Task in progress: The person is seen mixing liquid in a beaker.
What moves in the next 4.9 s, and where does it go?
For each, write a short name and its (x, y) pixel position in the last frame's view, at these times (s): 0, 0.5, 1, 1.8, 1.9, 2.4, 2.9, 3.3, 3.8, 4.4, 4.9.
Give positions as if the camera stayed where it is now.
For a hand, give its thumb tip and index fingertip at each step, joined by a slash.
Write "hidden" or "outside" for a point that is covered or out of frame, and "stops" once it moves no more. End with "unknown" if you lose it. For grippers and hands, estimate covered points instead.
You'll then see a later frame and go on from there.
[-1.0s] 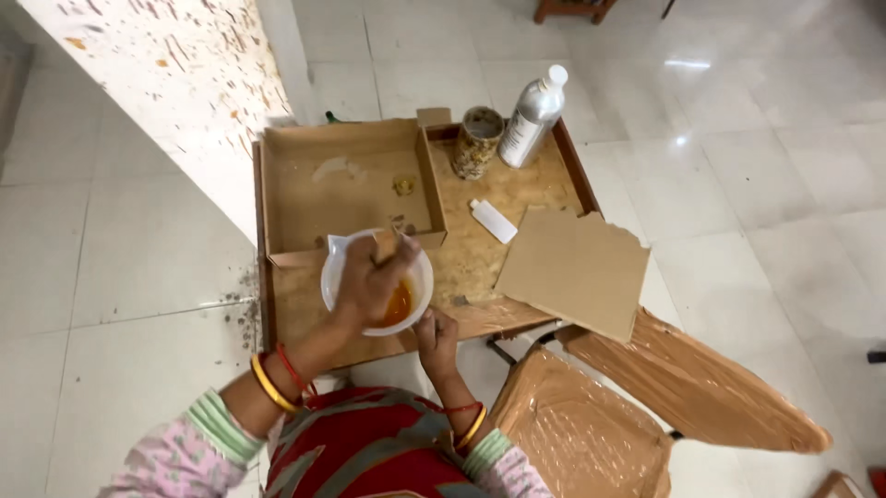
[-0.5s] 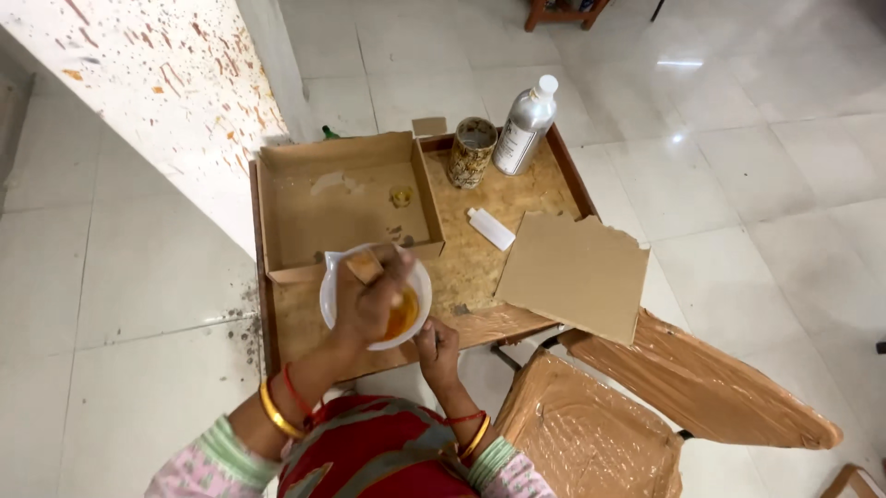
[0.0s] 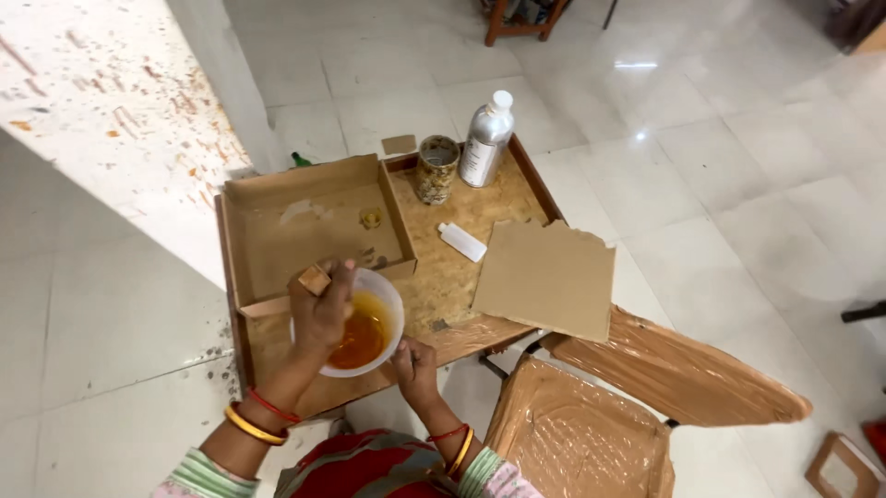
long wooden stirring stick: (317, 282) (334, 290) (342, 306) (312, 283) (286, 312) (304, 287) (340, 304) (317, 285) (336, 311) (312, 279) (330, 320)
left hand: (360, 277)/(354, 298) (362, 281)/(353, 290) (360, 286)/(353, 314) (344, 279)/(334, 313) (332, 277)/(326, 311) (342, 288)/(337, 306) (365, 297)/(356, 318) (347, 291)/(342, 305) (355, 294)/(354, 296) (346, 284)/(342, 299) (356, 299)/(353, 309)

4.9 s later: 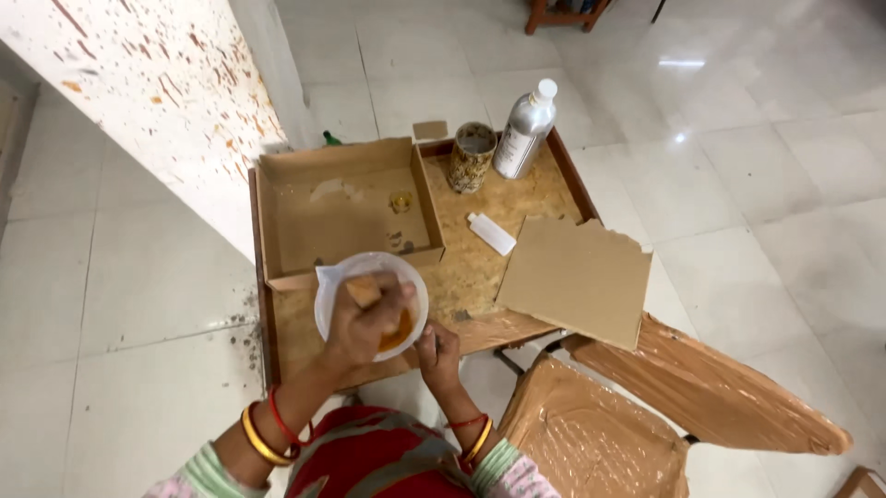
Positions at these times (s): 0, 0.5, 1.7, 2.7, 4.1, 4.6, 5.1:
long wooden stirring stick: (364, 290) (330, 268) (371, 271) (245, 393) hidden hidden (218, 266)
flat torn cardboard sheet: (576, 279) (576, 279) (576, 279) (576, 279) (576, 279) (576, 279) (585, 264)
left hand: (391, 273)/(387, 282) (386, 260)/(372, 290) (398, 264)/(382, 284) (201, 411)/(211, 427) unknown
right hand: (427, 320)/(416, 330) (428, 317)/(417, 329) (426, 314)/(412, 318) (421, 312)/(411, 316) (420, 312)/(412, 320) (539, 314)/(542, 320) (587, 320)/(584, 321)

